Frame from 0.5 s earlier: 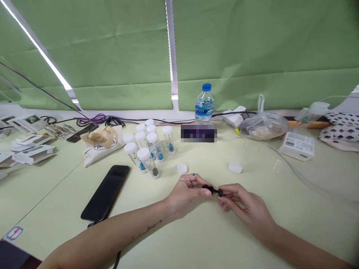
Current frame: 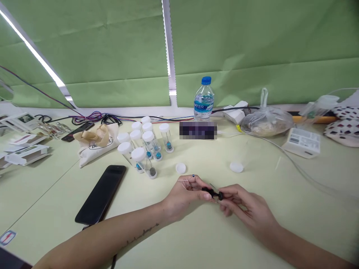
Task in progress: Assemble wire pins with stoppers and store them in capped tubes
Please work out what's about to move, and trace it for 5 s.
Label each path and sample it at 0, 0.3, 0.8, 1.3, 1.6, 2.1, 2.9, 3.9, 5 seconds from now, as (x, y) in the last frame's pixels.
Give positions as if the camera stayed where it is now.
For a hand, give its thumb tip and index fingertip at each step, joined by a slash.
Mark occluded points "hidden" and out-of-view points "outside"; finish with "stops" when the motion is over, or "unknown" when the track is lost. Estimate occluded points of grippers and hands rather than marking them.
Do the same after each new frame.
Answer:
right hand: (224, 199)/(219, 196) (224, 199)/(219, 199) (224, 199)/(219, 198) (223, 201)/(218, 196) (223, 201)/(217, 197) (222, 200)/(216, 192) (224, 199)/(217, 195) (228, 197)/(220, 194) (234, 197)/(220, 192)

